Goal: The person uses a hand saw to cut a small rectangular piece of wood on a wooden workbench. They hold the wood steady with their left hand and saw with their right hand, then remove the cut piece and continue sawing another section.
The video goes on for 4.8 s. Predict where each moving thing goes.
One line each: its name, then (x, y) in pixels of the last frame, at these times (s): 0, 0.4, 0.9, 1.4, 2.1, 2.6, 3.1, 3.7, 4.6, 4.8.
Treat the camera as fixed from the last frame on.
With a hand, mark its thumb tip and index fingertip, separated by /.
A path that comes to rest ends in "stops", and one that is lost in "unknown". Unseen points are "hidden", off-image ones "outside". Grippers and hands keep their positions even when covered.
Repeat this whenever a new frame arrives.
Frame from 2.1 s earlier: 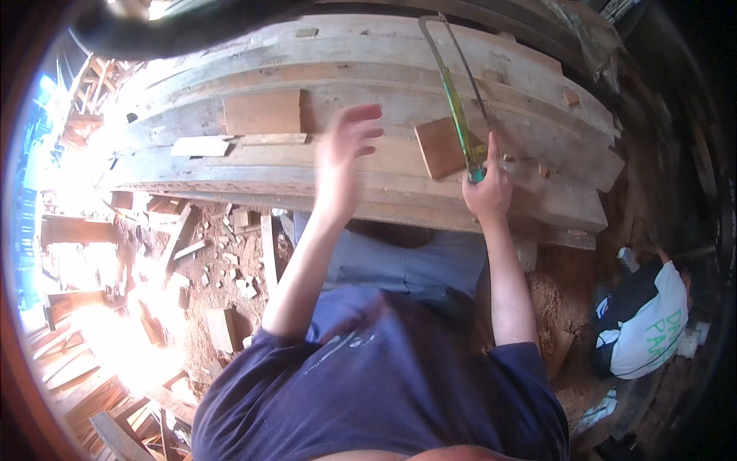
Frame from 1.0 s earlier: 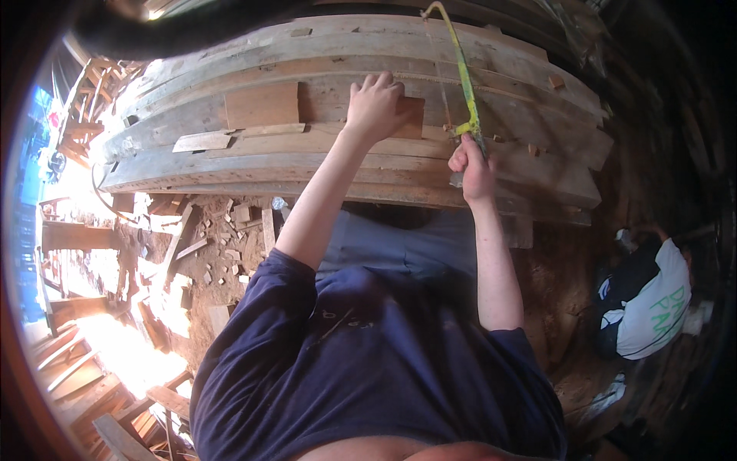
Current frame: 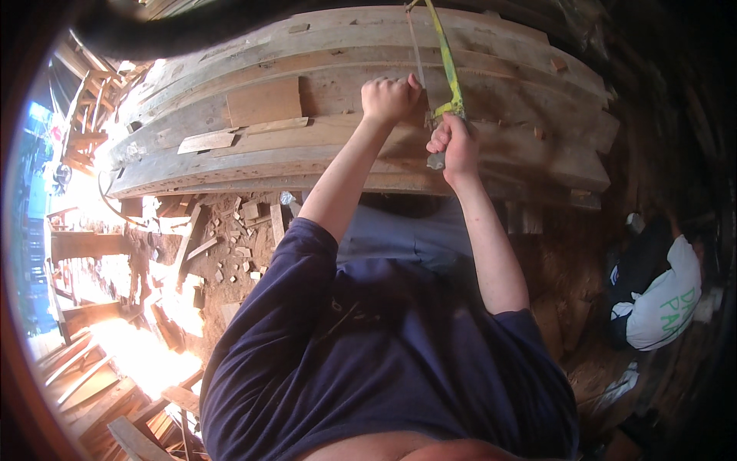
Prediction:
yellow-green hacksaw: (446, 74) (446, 76) (446, 92) (444, 108) (444, 93) (448, 100) (448, 128) (443, 104) (453, 127) (447, 118)
right hand: (445, 112)/(450, 133) (441, 110)/(441, 112) (440, 143)/(441, 143) (443, 161)/(441, 166) (437, 149)/(436, 148) (439, 158)/(436, 163) (444, 198)/(441, 197) (433, 162)/(431, 165) (441, 188)/(438, 186) (445, 177)/(442, 177)

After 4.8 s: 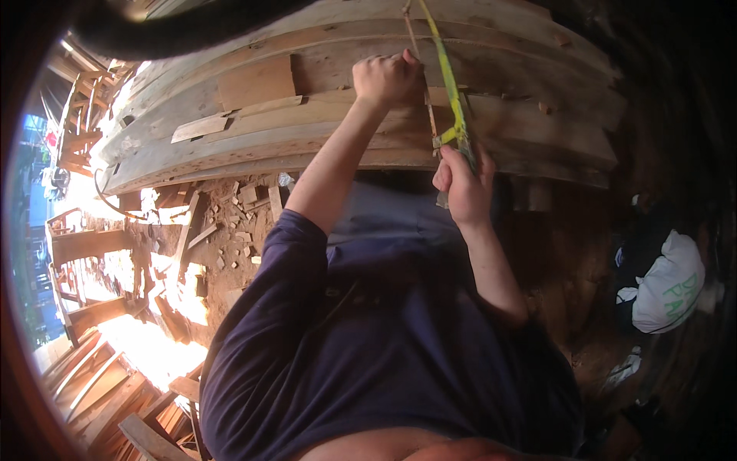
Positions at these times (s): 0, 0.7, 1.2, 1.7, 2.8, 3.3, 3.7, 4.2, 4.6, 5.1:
yellow-green hacksaw: (448, 88) (446, 60) (446, 65) (447, 65) (452, 74) (452, 74) (458, 115) (452, 99) (460, 108) (459, 90)
left hand: (409, 53)/(399, 72) (414, 57)/(405, 73) (113, 231)/(92, 134) (146, 323)/(107, 278) (423, 54)/(408, 69) (422, 62)/(411, 79) (420, 51)/(409, 69) (416, 52)/(404, 72) (421, 62)/(410, 80) (421, 65)/(411, 83)
right hand: (447, 150)/(444, 149) (440, 115)/(438, 119) (439, 118)/(436, 116) (440, 117)/(438, 116) (444, 124)/(441, 126) (444, 109)/(442, 110) (444, 157)/(443, 156) (441, 138)/(439, 134) (448, 152)/(443, 147) (442, 127)/(439, 127)

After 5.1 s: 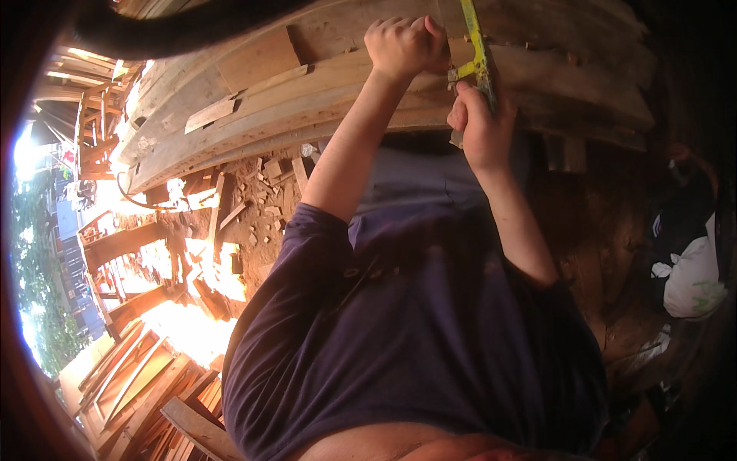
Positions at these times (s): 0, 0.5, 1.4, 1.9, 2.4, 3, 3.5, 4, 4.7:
yellow-green hacksaw: (472, 41) (467, 66) (472, 61) (468, 61) (458, 51) (455, 59) (461, 34) (478, 27) (473, 60)
small reddish-brown wood block: (425, 56) (423, 48) (423, 52) (424, 49) (418, 46) (412, 45) (425, 48) (434, 57) (428, 55)
left hand: (427, 20)/(420, 40) (424, 6)/(415, 25) (429, 13)/(420, 34) (425, 10)/(419, 32) (416, 8)/(412, 29) (411, 7)/(406, 28) (425, 9)/(418, 31) (436, 19)/(430, 42) (431, 13)/(422, 35)
right hand: (458, 84)/(455, 84) (457, 122)/(455, 120) (468, 123)/(465, 129) (465, 133)/(462, 138) (454, 126)/(451, 123) (455, 140)/(453, 141) (454, 105)/(454, 104) (464, 82)/(466, 89) (464, 130)/(464, 128)

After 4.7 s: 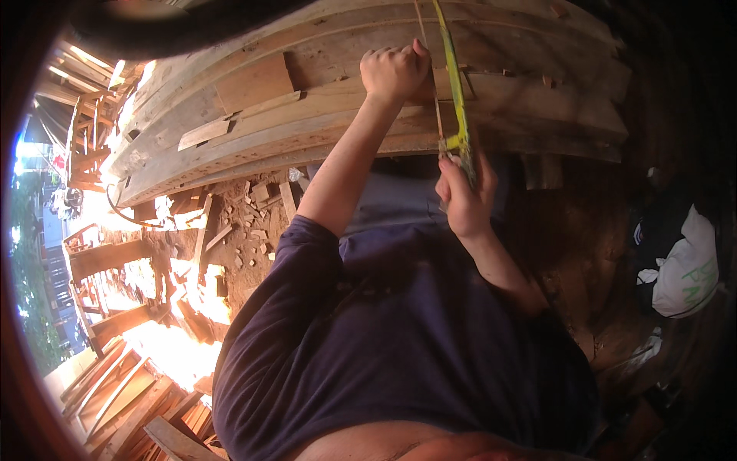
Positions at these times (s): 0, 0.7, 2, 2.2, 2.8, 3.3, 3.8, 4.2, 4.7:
yellow-green hacksaw: (454, 88) (451, 85) (448, 96) (457, 93) (447, 87) (448, 90) (445, 90) (446, 89) (453, 69)
right hand: (445, 152)/(446, 151) (444, 156)/(454, 115) (444, 167)/(460, 124) (453, 156)/(464, 115) (441, 147)/(453, 105) (444, 154)/(457, 113) (438, 150)/(452, 110) (440, 149)/(455, 109) (447, 112)/(458, 74)

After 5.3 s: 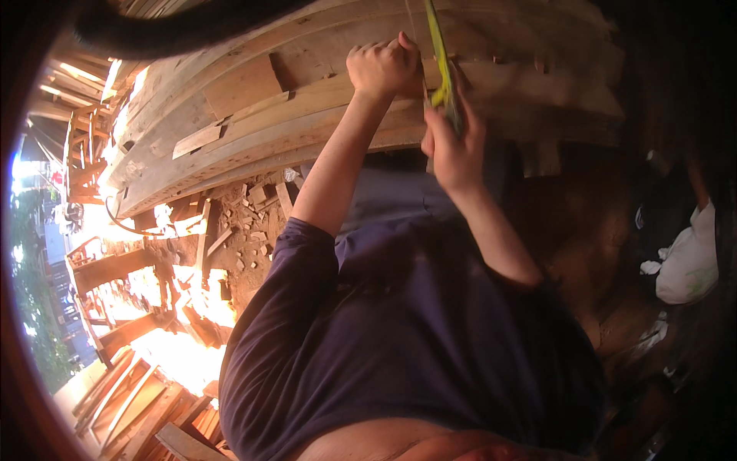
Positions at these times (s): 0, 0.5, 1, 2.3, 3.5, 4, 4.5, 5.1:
yellow-green hacksaw: (438, 60) (441, 71) (441, 50) (442, 39) (444, 49) (442, 47) (437, 61) (439, 44)
right hand: (430, 110)/(441, 68) (440, 133)/(451, 90) (446, 110)/(456, 67) (444, 102)/(455, 62) (442, 106)/(452, 63) (437, 102)/(451, 61) (434, 120)/(448, 76) (435, 105)/(447, 62)

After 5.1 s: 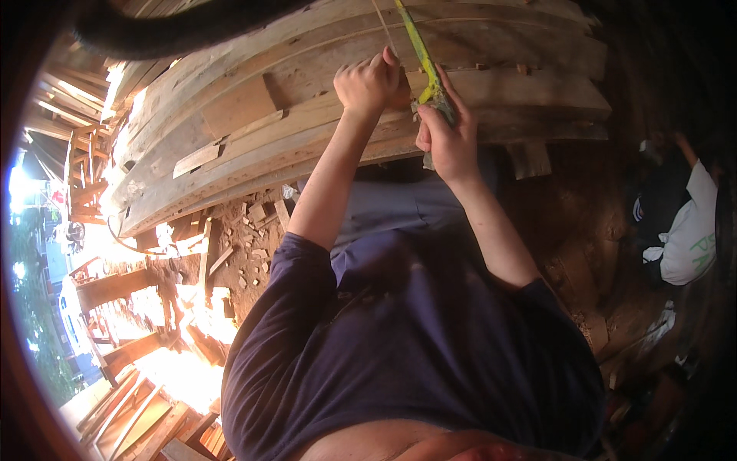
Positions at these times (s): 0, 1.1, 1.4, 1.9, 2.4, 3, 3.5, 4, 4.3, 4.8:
yellow-green hacksaw: (420, 55) (413, 75) (414, 81) (414, 77) (412, 64) (425, 61) (410, 66) (432, 64) (421, 62) (419, 62)
right hand: (420, 113)/(429, 72) (415, 131)/(426, 89) (419, 143)/(426, 97) (415, 148)/(430, 100) (413, 119)/(423, 77) (421, 118)/(435, 77) (406, 131)/(424, 86) (425, 131)/(443, 88) (416, 126)/(433, 79) (412, 117)/(430, 72)

